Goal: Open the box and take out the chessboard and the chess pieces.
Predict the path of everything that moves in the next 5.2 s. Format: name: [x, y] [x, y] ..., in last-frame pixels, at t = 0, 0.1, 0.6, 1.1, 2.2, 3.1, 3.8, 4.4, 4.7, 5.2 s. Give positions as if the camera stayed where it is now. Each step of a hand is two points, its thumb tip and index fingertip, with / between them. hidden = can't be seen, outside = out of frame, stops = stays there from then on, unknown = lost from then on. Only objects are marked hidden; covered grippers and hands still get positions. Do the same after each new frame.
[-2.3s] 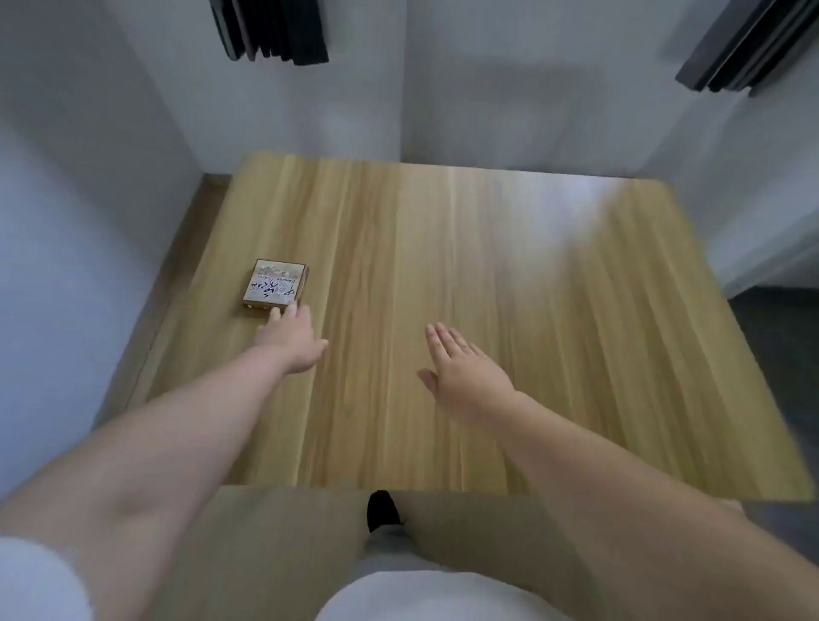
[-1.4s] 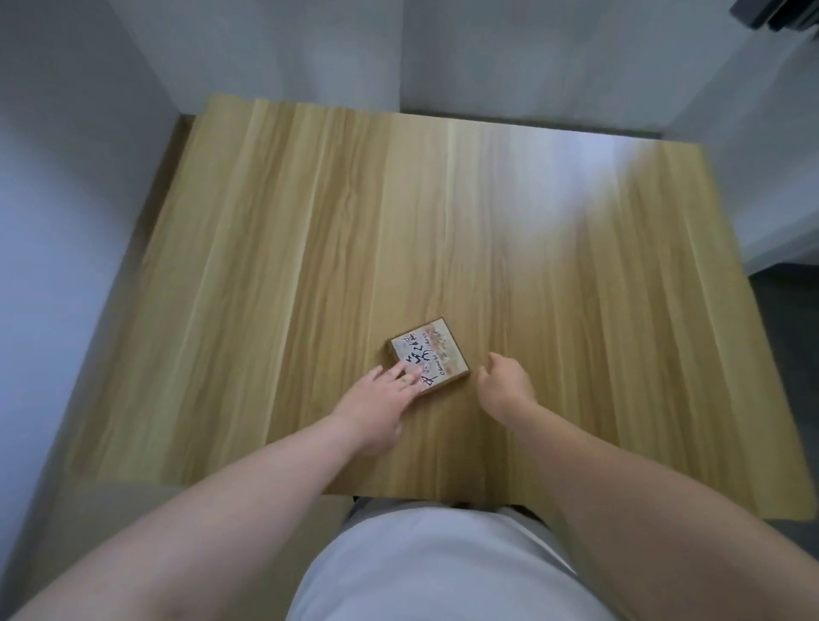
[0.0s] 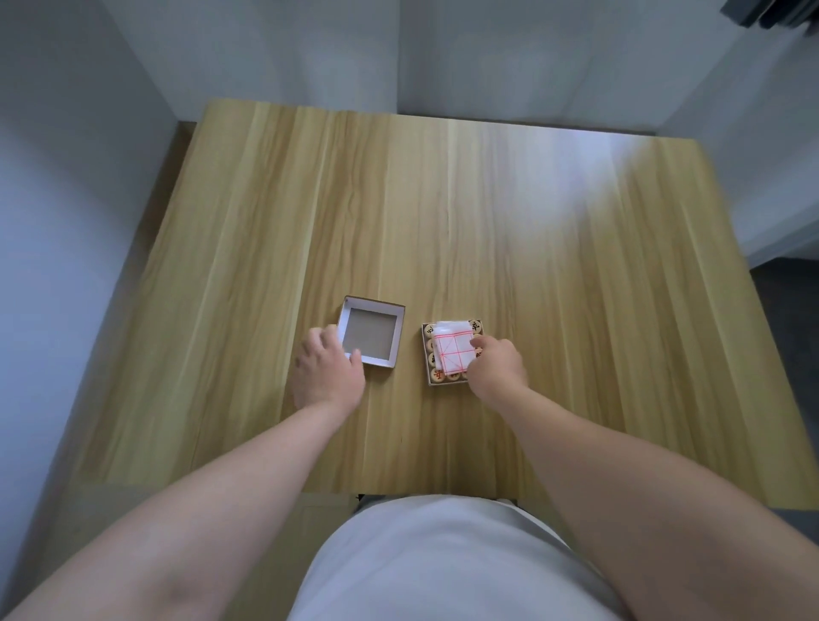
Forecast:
printed cardboard box lid: [371, 330] [370, 331] [290, 247] [266, 234] stops
white cardboard box base: [453, 353] [453, 353] [454, 353] [453, 353] [456, 351] [460, 349] [434, 320] [423, 319] [427, 313] [436, 287]
folded white and red chessboard sheet: [453, 347] [453, 347] [453, 347] [453, 347] [279, 308] [250, 304] stops
left hand: [352, 350]/[332, 333] [373, 367]/[374, 344] [305, 294]/[299, 257] [299, 291]/[284, 257] [265, 328]/[263, 324] [443, 361]/[447, 342] [439, 264]/[440, 290] [395, 271]/[413, 296] [397, 291]/[412, 297] [387, 309]/[398, 288]
right hand: [483, 363]/[472, 338] [481, 368]/[467, 343] [474, 364]/[468, 348] [475, 360]/[473, 344] [463, 361]/[455, 343] [501, 360]/[491, 361] [451, 325]/[447, 315] [439, 340]/[432, 309] [448, 345]/[437, 310] [466, 321]/[455, 295]

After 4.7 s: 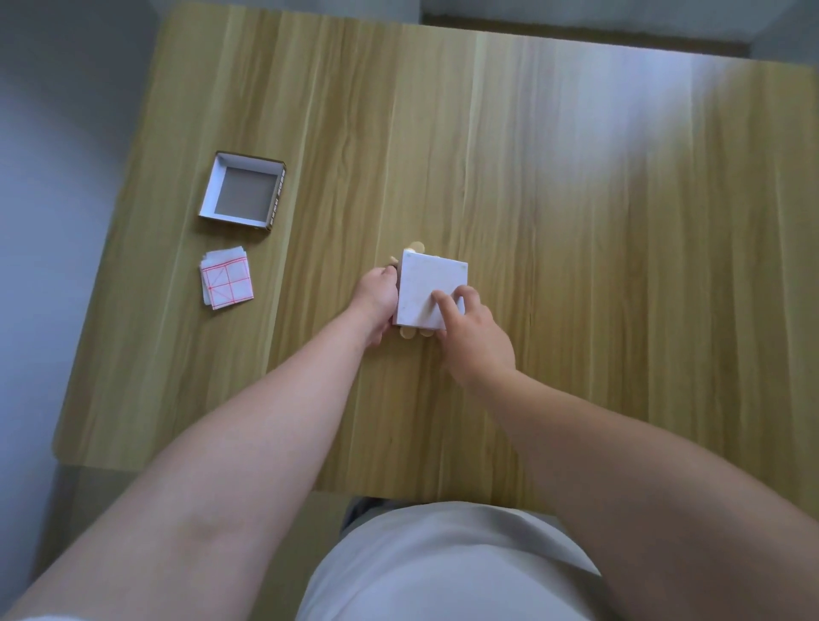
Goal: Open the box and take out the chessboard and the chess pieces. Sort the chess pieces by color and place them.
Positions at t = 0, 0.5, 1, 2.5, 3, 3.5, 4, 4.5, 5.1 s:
white cardboard box base: [431, 291] [443, 263] [417, 270] [205, 344] stops
round wooden chess piece, black character: hidden hidden hidden [380, 314] [385, 310] [390, 306] [382, 306] [379, 294] hidden
round wooden chess piece, black character: hidden hidden hidden hidden hidden [456, 288] [491, 322] stops
left hand: [393, 272]/[411, 281] [380, 296]/[395, 268] [383, 290]/[370, 275] [321, 362]/[318, 339] [401, 314]/[402, 298] [392, 307]/[383, 292] [380, 309]/[377, 303] [370, 316]/[373, 294] [405, 340]/[388, 324]
right hand: [450, 340]/[439, 298] [472, 317]/[462, 283] [461, 288]/[452, 275] [458, 410]/[450, 384] [489, 350]/[473, 322] [462, 312]/[458, 305] [509, 328]/[499, 324] [457, 350]/[442, 331] [449, 355]/[448, 348]

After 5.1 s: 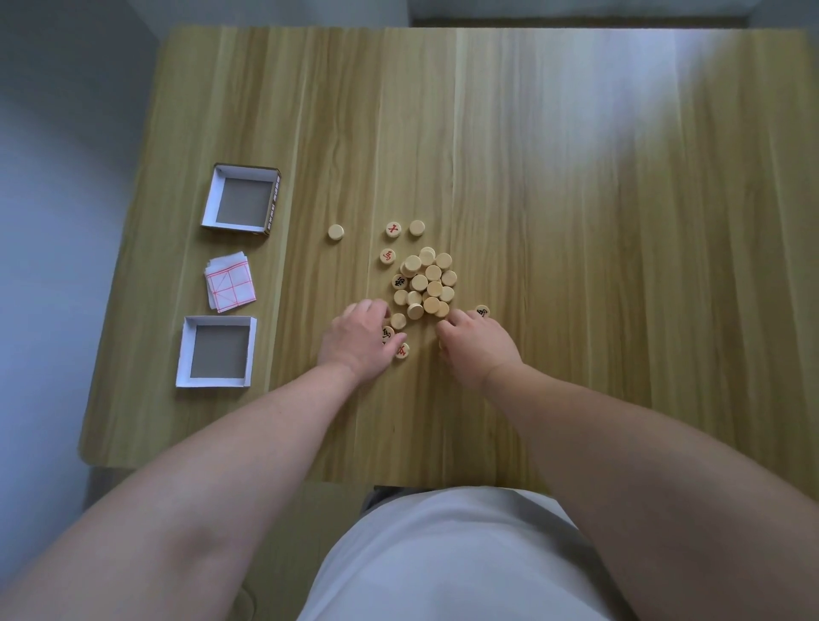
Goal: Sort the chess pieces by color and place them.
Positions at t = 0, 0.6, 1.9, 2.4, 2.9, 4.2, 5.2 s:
round wooden chess piece, black character: [398, 321] [396, 316] [412, 338] stops
round wooden chess piece, black character: [335, 232] [335, 232] [376, 251] stops
left hand: [402, 330]/[385, 316] [388, 308]/[384, 313] [372, 238]/[368, 238] [402, 254]/[399, 243] [409, 268]/[416, 254] [400, 222]/[407, 223] [423, 270]/[421, 266]
right hand: [446, 343]/[445, 336] [459, 324]/[457, 314] [451, 237]/[436, 214] [456, 222]/[443, 215] [449, 262]/[451, 249] [488, 267]/[484, 260] [477, 266]/[468, 257]

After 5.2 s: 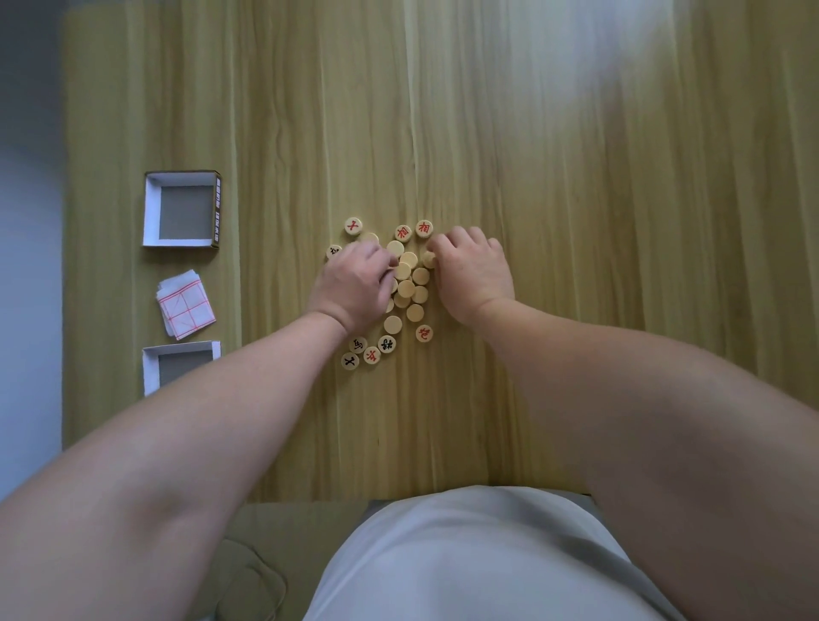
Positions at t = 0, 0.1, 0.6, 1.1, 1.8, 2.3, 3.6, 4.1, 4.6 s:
round wooden chess piece, black character: [393, 325] [393, 325] [393, 325] [393, 325] [404, 327] [420, 344] [418, 357] stops
round wooden chess piece, red character: hidden hidden [385, 305] [385, 305] [385, 315] [384, 330] stops
left hand: [389, 271]/[387, 266] [389, 282]/[391, 274] [357, 309]/[367, 294] [354, 341]/[366, 300] [359, 348]/[379, 305] [367, 335]/[373, 320] [353, 338]/[366, 324] [370, 328]/[368, 314] [360, 302]/[360, 295]
right hand: [449, 259]/[438, 249] [447, 274]/[432, 257] [447, 312]/[429, 288] [437, 356]/[402, 313] [431, 365]/[408, 322] [440, 358]/[425, 332] [468, 342]/[446, 320] [445, 336]/[435, 324] [440, 308]/[449, 308]

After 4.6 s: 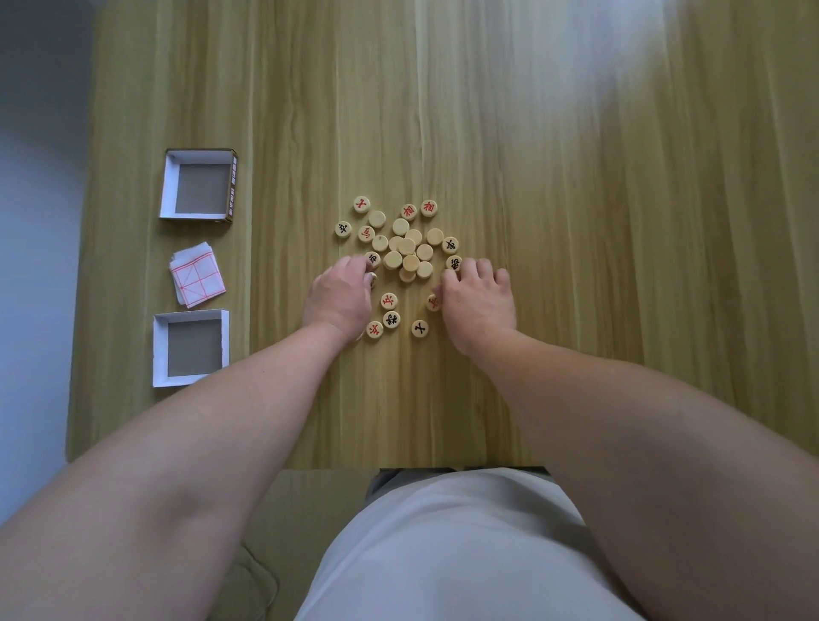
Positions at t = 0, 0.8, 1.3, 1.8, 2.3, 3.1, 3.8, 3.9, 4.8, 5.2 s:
left hand: [366, 273]/[365, 268] [368, 282]/[382, 265] [379, 279]/[403, 239] [367, 280]/[377, 260] [357, 297]/[365, 276] [361, 325]/[374, 302] [353, 303]/[353, 282] [352, 297]/[346, 281] [356, 280]/[354, 283] [342, 277]/[341, 275]
right hand: [443, 279]/[451, 282] [445, 294]/[423, 254] [451, 291]/[430, 247] [455, 285]/[438, 253] [457, 310]/[440, 282] [467, 330]/[442, 309] [468, 319]/[446, 290] [466, 313]/[449, 288] [466, 290]/[448, 282] [466, 289]/[457, 281]

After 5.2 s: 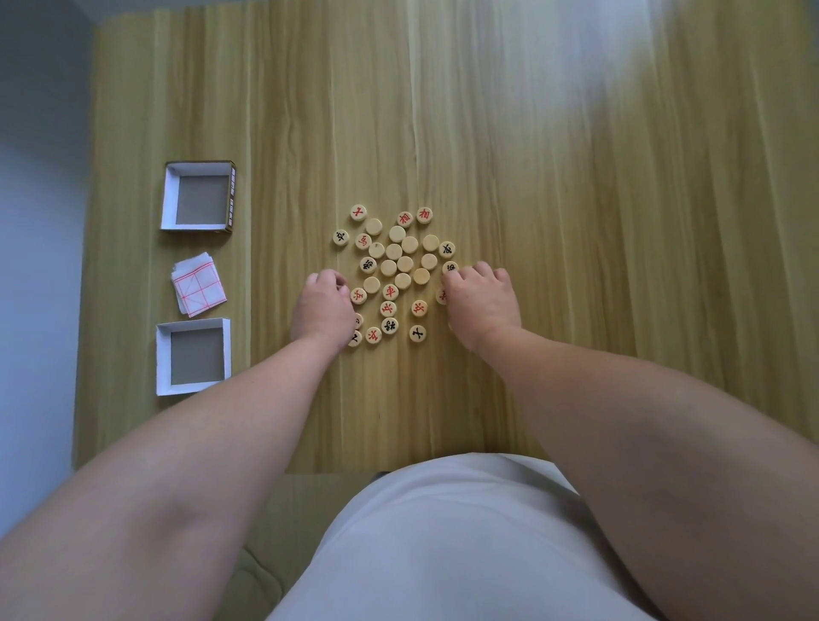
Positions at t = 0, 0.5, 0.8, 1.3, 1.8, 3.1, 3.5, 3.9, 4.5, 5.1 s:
left hand: [341, 285]/[339, 283] [370, 294]/[368, 279] [375, 298]/[369, 277] [375, 292]/[369, 282] [362, 278]/[360, 276] [380, 277]/[386, 258] [373, 264]/[379, 249] [359, 246]/[355, 237] [354, 258]/[354, 234] [364, 263]/[366, 246]
right hand: [461, 294]/[452, 286] [444, 298]/[427, 273] [447, 297]/[430, 271] [436, 296]/[432, 279] [439, 293]/[428, 281] [444, 267]/[446, 259] [448, 262]/[435, 234] [443, 245]/[458, 230] [436, 250]/[439, 224] [437, 235]/[441, 242]

